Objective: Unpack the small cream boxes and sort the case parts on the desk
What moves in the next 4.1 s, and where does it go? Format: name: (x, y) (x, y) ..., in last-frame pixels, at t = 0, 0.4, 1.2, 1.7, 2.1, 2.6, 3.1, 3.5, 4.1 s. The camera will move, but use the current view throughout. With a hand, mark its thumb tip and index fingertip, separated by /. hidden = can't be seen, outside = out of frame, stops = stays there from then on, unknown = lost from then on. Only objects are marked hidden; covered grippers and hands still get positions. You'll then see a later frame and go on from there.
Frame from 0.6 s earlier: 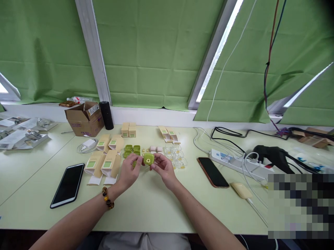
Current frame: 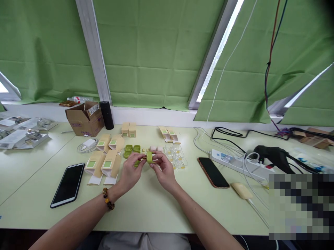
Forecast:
green square case lid: (150, 157) (149, 160) (151, 158) (150, 159) (149, 160) (149, 160) (148, 164) (148, 165) (147, 160)
left hand: (144, 160)/(146, 157) (145, 161)/(146, 161) (145, 159)/(145, 151) (148, 160)/(146, 160) (146, 158)/(146, 157) (149, 167)/(149, 154) (149, 169)/(152, 159) (148, 168)/(152, 159) (146, 164)/(148, 156)
right hand: (151, 163)/(153, 159) (151, 165)/(150, 154) (153, 163)/(153, 151) (153, 164)/(152, 153) (152, 165)/(152, 154) (157, 164)/(154, 158) (155, 162)/(150, 162) (156, 163)/(151, 164) (156, 164)/(151, 165)

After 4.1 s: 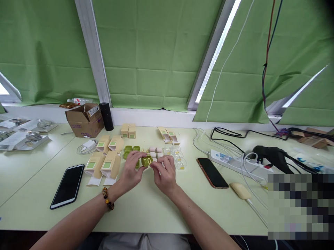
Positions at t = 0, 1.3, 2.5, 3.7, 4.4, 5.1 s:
green square case lid: (147, 161) (133, 146) (125, 163) stops
left hand: (146, 165)/(147, 156) (131, 147)/(135, 148) (118, 166)/(122, 170) (122, 167)/(124, 169) (112, 147)/(116, 143) (131, 135)/(132, 131)
right hand: (155, 164)/(151, 165) (155, 163)/(152, 164) (151, 159)/(147, 162) (149, 160)/(146, 162) (146, 180)/(143, 183) (146, 181)/(144, 182)

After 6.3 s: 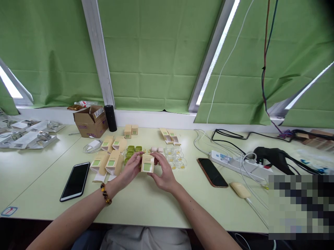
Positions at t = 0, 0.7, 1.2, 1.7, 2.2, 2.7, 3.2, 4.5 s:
left hand: (141, 156)/(144, 154) (147, 164)/(146, 154) (143, 169)/(145, 161) (140, 168)/(146, 163) (143, 168)/(148, 157) (142, 168)/(151, 160) (143, 168)/(151, 160) (142, 166)/(146, 152)
right hand: (150, 172)/(151, 155) (152, 169)/(156, 151) (151, 172)/(152, 154) (153, 168)/(153, 153) (149, 170)/(150, 157) (152, 169)/(152, 155) (152, 172)/(151, 154) (167, 159)/(160, 154)

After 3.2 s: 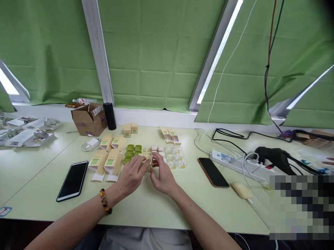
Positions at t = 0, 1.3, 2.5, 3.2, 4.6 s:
small cream box with green label: (148, 163) (150, 161) (149, 164) (140, 156) (140, 151)
clear case with green lid: hidden hidden hidden (155, 158) (147, 176)
left hand: (142, 167)/(151, 160) (142, 166)/(146, 151) (142, 167)/(152, 158) (134, 160)/(143, 149) (133, 151)/(132, 144)
right hand: (152, 172)/(151, 153) (168, 159)/(161, 153) (155, 165)/(152, 163) (162, 156)/(164, 160) (153, 164)/(151, 158)

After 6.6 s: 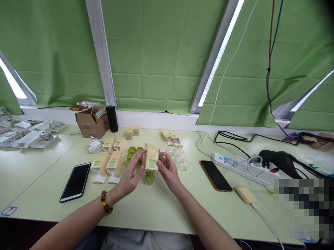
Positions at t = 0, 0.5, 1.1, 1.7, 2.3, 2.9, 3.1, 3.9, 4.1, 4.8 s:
small cream box with green label: (151, 158) (151, 157) (148, 156) (142, 154) (145, 152) (144, 154) (146, 152) (146, 155) (146, 153) (147, 156)
left hand: (143, 166)/(145, 151) (147, 169)/(146, 152) (144, 165)/(143, 151) (140, 163)/(138, 149) (141, 162)/(140, 149) (140, 164)/(140, 149) (139, 167)/(140, 149) (138, 161)/(140, 151) (139, 160)/(139, 151) (140, 158)/(140, 152)
right hand: (158, 161)/(158, 156) (156, 161)/(159, 151) (150, 161)/(151, 152) (145, 156)/(146, 151) (149, 155)/(148, 150) (147, 157)/(148, 151) (150, 154)/(148, 150) (150, 154)/(149, 150) (150, 154)/(147, 153) (152, 153)/(151, 151)

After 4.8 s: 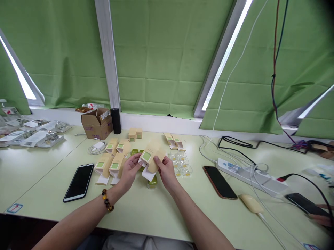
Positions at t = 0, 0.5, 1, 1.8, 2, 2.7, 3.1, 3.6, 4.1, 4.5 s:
small cream box with green label: (150, 159) (148, 159) (145, 167) (149, 168) (150, 165) (155, 136) (159, 139) (162, 139) stops
left hand: (143, 161)/(143, 155) (144, 160)/(145, 161) (140, 160)/(140, 159) (138, 161)/(141, 163) (138, 160)/(141, 159) (152, 137)/(150, 139) (159, 135)/(157, 134) (162, 135)/(159, 135) (146, 165)/(157, 156) (150, 186)/(158, 174)
right hand: (155, 156)/(154, 154) (152, 159)/(151, 156) (153, 164)/(149, 159) (157, 162)/(157, 155) (157, 162)/(158, 153) (160, 173)/(156, 173) (159, 176)/(155, 176) (160, 174)/(156, 174) (170, 164)/(167, 163) (164, 165)/(162, 164)

